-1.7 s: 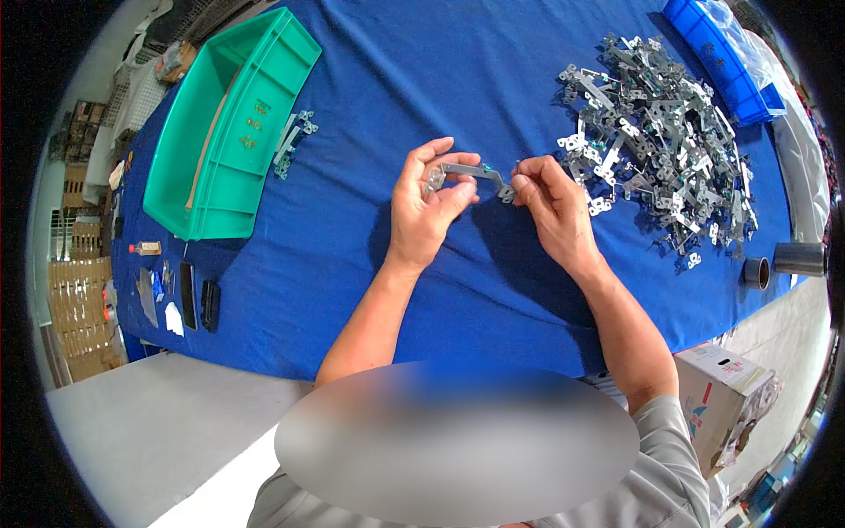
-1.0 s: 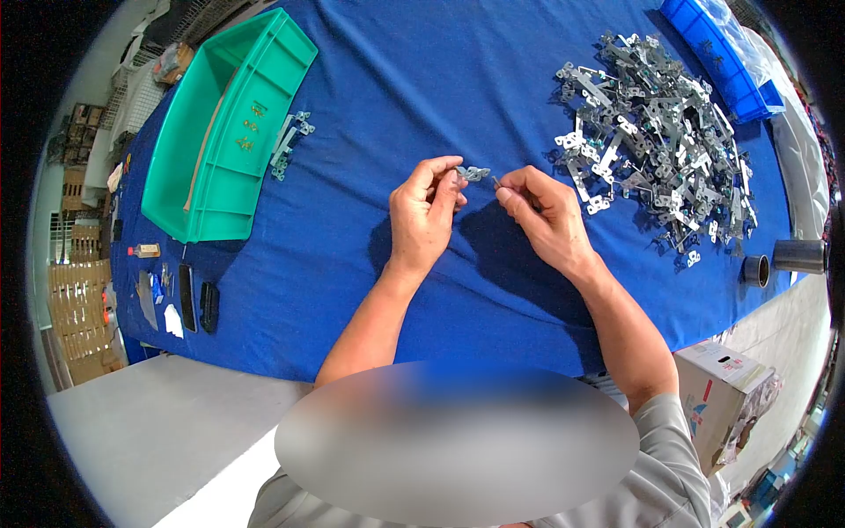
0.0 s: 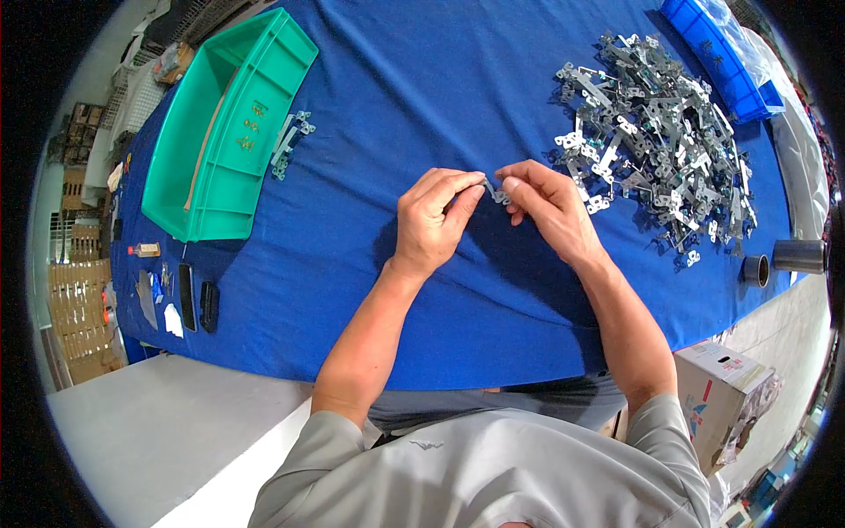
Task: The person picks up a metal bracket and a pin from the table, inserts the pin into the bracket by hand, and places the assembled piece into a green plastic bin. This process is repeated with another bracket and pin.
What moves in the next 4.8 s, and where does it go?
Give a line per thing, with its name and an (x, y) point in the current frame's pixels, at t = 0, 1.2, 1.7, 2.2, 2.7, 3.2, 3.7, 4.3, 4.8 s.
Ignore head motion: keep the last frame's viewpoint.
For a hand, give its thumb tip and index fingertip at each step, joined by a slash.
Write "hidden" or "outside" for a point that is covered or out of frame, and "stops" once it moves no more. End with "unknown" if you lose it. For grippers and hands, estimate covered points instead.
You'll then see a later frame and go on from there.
bent metal bracket: (490, 186) (486, 180) (500, 193) (471, 169) (486, 179) (495, 192) (473, 170) (494, 187) (469, 166)
left hand: (478, 188)/(480, 176) (468, 183)/(476, 170) (482, 193)/(492, 180) (456, 171)/(465, 162) (469, 181)/(477, 168) (478, 184)/(485, 175) (458, 173)/(465, 163) (475, 186)/(484, 176) (452, 169)/(461, 159)
right hand: (508, 180)/(498, 182) (507, 187)/(506, 182) (512, 179)/(509, 184) (503, 188)/(503, 188) (508, 185)/(503, 179) (524, 162)/(516, 167) (502, 189)/(504, 190) (507, 184)/(498, 184) (504, 188)/(503, 190)

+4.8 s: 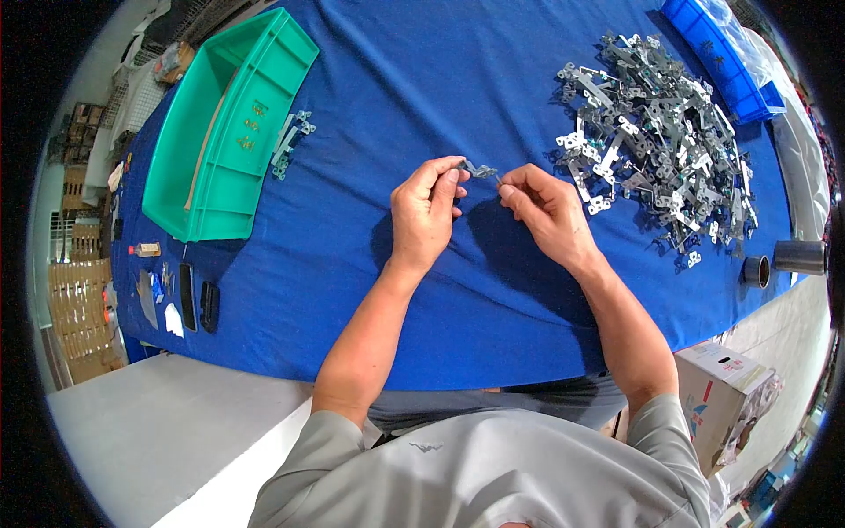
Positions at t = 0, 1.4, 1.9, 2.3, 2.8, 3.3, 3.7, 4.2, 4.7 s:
bent metal bracket: (470, 166) (509, 205) (477, 172) (483, 172) (497, 185) (478, 173) (483, 174) (489, 182) (478, 172)
left hand: (453, 169)/(462, 160) (486, 193)/(498, 183) (460, 175)/(469, 162) (462, 178)/(472, 164) (471, 183)/(482, 172) (458, 176)/(466, 162) (464, 178)/(472, 164) (466, 181)/(477, 169) (459, 175)/(467, 162)
right hand: (504, 189)/(504, 190) (523, 166)/(518, 173) (501, 190)/(499, 194) (505, 191)/(507, 186) (520, 172)/(517, 170) (502, 193)/(502, 193) (503, 189)/(507, 186) (523, 171)/(519, 173) (501, 195)/(500, 192)

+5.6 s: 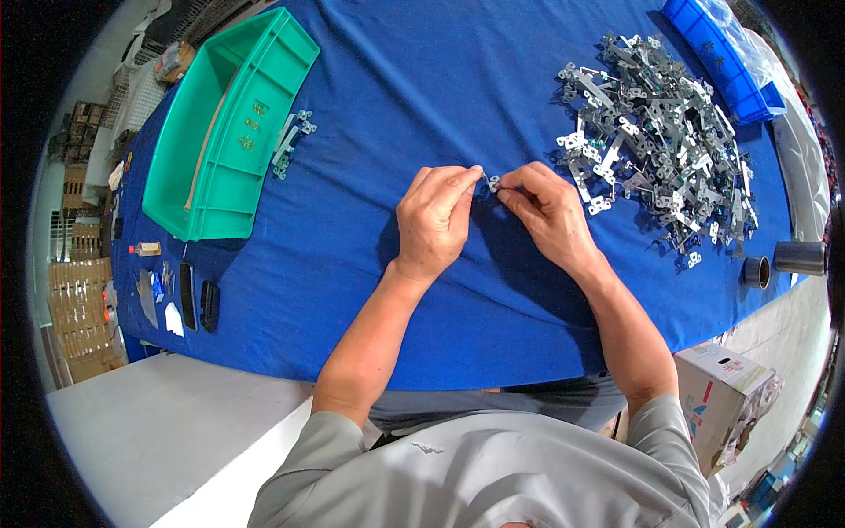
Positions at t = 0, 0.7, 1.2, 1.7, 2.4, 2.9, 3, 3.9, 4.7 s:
bent metal bracket: (487, 178) (479, 173) (475, 169) (483, 174) (505, 180) (481, 169) (480, 168) (499, 175) (481, 168)
left hand: (469, 183)/(479, 169) (459, 176)/(467, 163) (456, 173)/(464, 159) (464, 180)/(474, 165) (477, 188)/(486, 171) (454, 174)/(463, 162) (453, 174)/(463, 162) (465, 182)/(475, 168) (451, 173)/(461, 159)

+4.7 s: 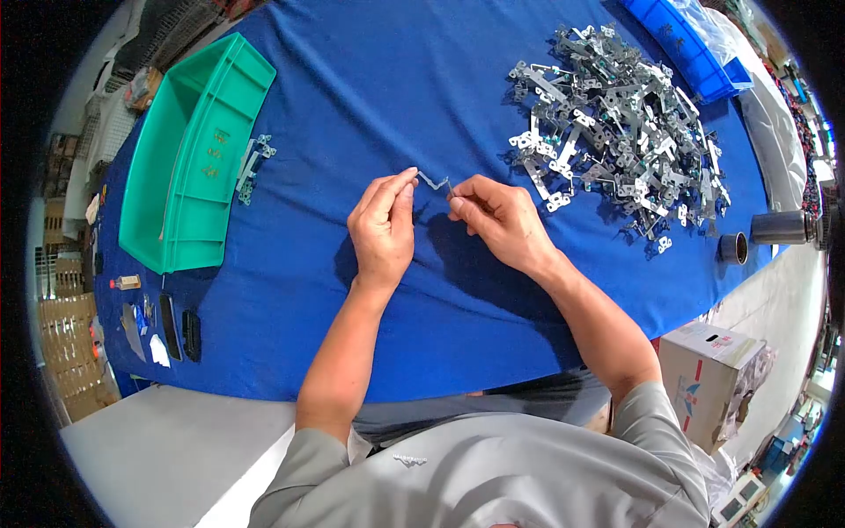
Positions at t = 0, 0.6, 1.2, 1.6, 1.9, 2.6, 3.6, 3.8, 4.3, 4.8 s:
bent metal bracket: (426, 180) (438, 186) (454, 196) (300, 143) (276, 139) (266, 150) stops
thin metal pin: (449, 189) hidden hidden (471, 161) hidden hidden hidden hidden hidden (436, 212)
bent metal bracket: hidden hidden hidden hidden hidden hidden hidden (617, 180) (595, 172) (415, 178)
left hand: (404, 185)/(413, 170) (420, 189)/(428, 174) (435, 200)/(443, 185) (290, 154)/(290, 141) (269, 152)/(269, 133) (542, 168)/(542, 153) (606, 171)/(602, 161) (609, 196)/(611, 190) (590, 180)/(589, 174) (369, 160)/(375, 154)
right hand: (455, 203)/(454, 202) (459, 202)/(466, 197) (477, 176)/(481, 174) (470, 179)/(474, 178) (458, 207)/(464, 200) (450, 238)/(450, 227) (447, 225)/(464, 230) (455, 231)/(468, 238) (446, 226)/(443, 208) (447, 226)/(458, 218)

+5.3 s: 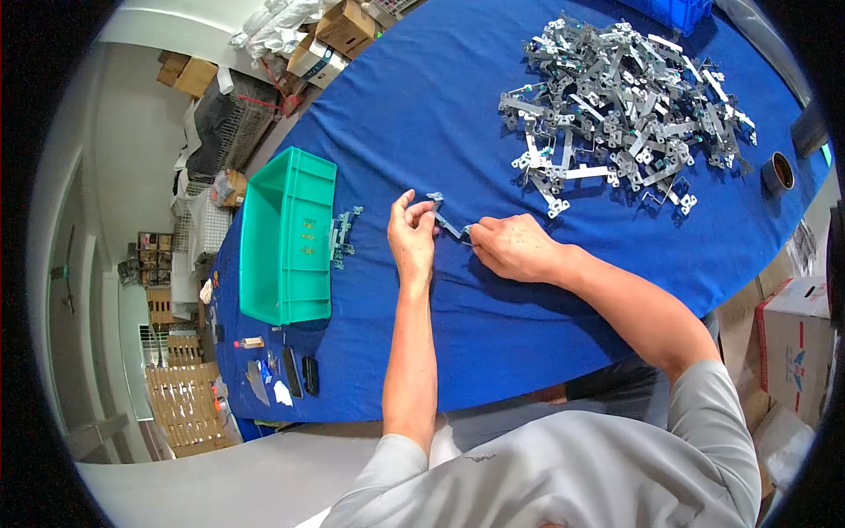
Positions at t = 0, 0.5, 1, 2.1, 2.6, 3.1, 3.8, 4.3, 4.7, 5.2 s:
thin metal pin: (466, 243) (469, 241) (470, 209) stops
bent metal bracket: (446, 223) (455, 225) (456, 234) (463, 218) (468, 222) (476, 225) (459, 219) (460, 215) (469, 224) (450, 212)
left hand: (430, 211)/(415, 192) (450, 212)/(440, 203) (450, 214)/(450, 200) (455, 221)/(455, 212) (460, 223)/(458, 213) (464, 225)/(466, 218) (459, 229)/(454, 208) (461, 230)/(456, 212) (466, 236)/(460, 220) (440, 221)/(447, 211)
right hand: (478, 250)/(486, 243) (476, 241)/(483, 237) (477, 217)/(482, 223) (486, 221)/(486, 217) (490, 220)/(483, 213) (484, 197)/(484, 203) (485, 220)/(491, 219) (486, 215)/(485, 216) (481, 216)/(482, 220) (479, 219)/(483, 222)

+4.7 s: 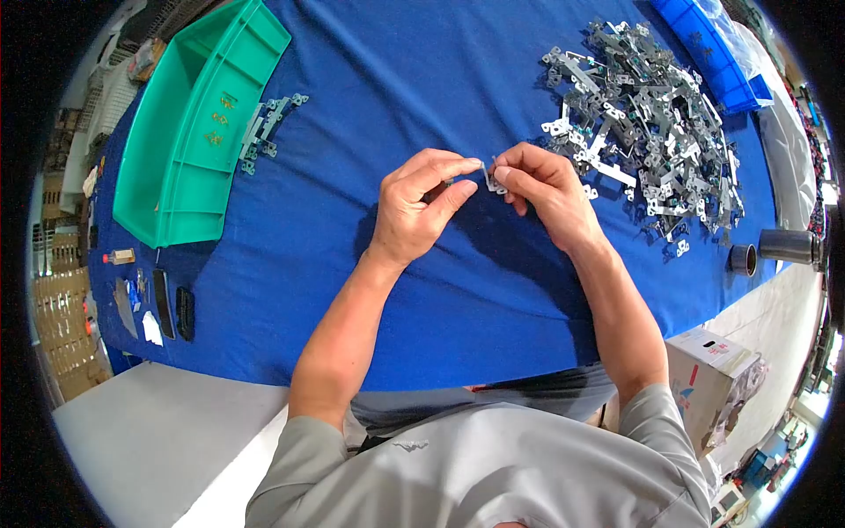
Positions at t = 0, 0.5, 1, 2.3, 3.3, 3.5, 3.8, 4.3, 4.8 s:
bent metal bracket: (485, 173) (455, 145) (468, 155) (467, 154) (453, 143) (457, 146) (468, 155) (480, 165) (455, 143)
left hand: (471, 186)/(475, 162) (441, 151)/(448, 141) (462, 172)/(460, 152) (457, 169)/(458, 147) (441, 152)/(449, 143) (446, 156)/(452, 145) (458, 169)/(461, 148) (466, 178)/(471, 157) (446, 153)/(450, 142)

